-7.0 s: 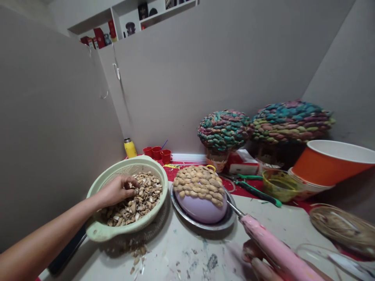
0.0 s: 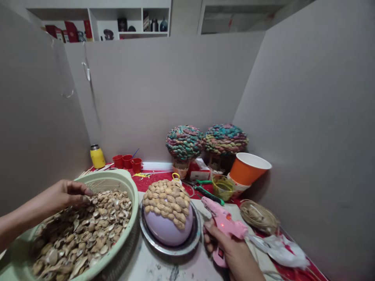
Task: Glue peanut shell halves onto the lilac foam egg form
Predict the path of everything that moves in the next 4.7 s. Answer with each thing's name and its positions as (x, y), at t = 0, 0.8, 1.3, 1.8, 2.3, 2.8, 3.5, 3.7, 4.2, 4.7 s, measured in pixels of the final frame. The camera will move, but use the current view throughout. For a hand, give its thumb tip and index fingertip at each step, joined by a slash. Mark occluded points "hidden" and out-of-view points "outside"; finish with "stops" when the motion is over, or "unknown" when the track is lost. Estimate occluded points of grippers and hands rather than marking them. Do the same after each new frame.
pink hot glue gun: (224, 223) (232, 240) (241, 258) (237, 255) (233, 253) (229, 250) (220, 271) (231, 256) (240, 265) (230, 259)
peanut shell half: hidden (204, 269) (208, 267) (205, 271) (197, 255) (203, 261) (204, 277) (206, 274) outside outside
left hand: (91, 198)/(92, 198) (219, 272)/(194, 268) (209, 257)/(203, 262) (204, 271)/(194, 259) (200, 256)/(190, 244) (206, 263)/(193, 251) (207, 279)/(191, 273) (209, 277)/(187, 259) outside/(193, 269) outside/(186, 269)

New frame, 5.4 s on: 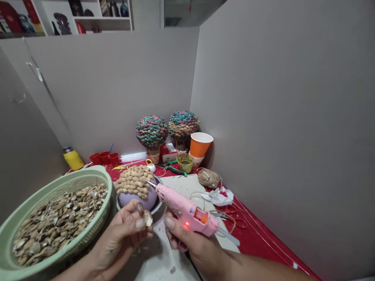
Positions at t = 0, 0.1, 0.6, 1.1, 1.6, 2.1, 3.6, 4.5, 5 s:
pink hot glue gun: (185, 211) (183, 212) (181, 213) (175, 218) (173, 223) (171, 223) (179, 203) stops
left hand: (148, 221)/(144, 211) (147, 220)/(143, 211) (148, 221)/(138, 220) (145, 228)/(144, 224) (147, 231)/(148, 225) (147, 230)/(148, 225) (145, 219)/(134, 218) unknown
right hand: (165, 217)/(172, 241) (163, 222)/(168, 235) (159, 215)/(163, 223) (155, 224)/(161, 229) (155, 227)/(162, 236) (158, 230)/(165, 236) (160, 207)/(162, 217) unknown

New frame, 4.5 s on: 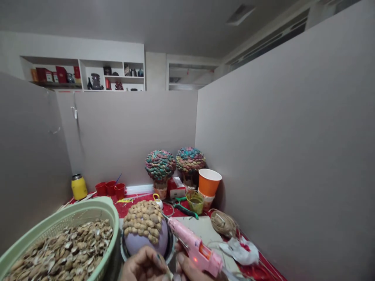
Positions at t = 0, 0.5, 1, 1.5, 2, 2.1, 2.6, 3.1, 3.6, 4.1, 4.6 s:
pink hot glue gun: (195, 253) (194, 253) (196, 254) (196, 272) outside outside outside outside outside stops
peanut shell half: (162, 264) (161, 262) (161, 258) (153, 246) (147, 241) stops

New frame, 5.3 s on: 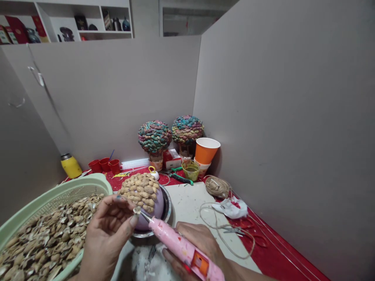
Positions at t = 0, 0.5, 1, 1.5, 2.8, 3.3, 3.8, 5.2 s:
pink hot glue gun: (182, 249) (183, 249) (181, 249) (179, 249) (186, 208) (186, 206) (189, 201) (143, 225)
peanut shell half: (137, 211) (139, 214) (140, 213) (138, 212) (118, 193) hidden hidden hidden
left hand: (134, 215)/(124, 203) (138, 218)/(127, 205) (138, 214)/(126, 203) (135, 214)/(123, 203) (119, 196)/(112, 194) (133, 190)/(136, 197) (137, 193)/(137, 205) (135, 182)/(141, 177)
right hand: (168, 248)/(181, 261) (168, 249)/(182, 263) (169, 245)/(184, 261) (168, 251)/(183, 261) (172, 210)/(172, 218) (174, 207)/(176, 216) (176, 203)/(179, 212) (148, 203)/(145, 208)

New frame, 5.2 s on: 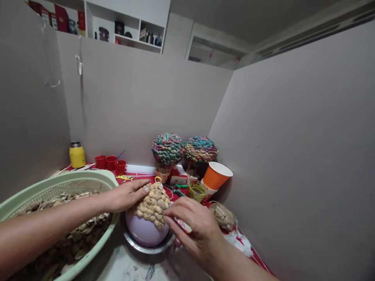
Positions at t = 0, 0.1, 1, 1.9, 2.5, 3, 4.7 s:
left hand: (152, 189)/(156, 184) (152, 189)/(157, 186) (153, 193)/(155, 187) (150, 197)/(157, 188) (151, 202)/(155, 185) (152, 200)/(160, 188) (155, 199)/(158, 185)
right hand: (168, 216)/(164, 220) (160, 210)/(155, 213) (153, 206)/(151, 212) (154, 206)/(151, 212) (165, 199)/(161, 197) (158, 205)/(154, 185) (159, 206)/(157, 185)

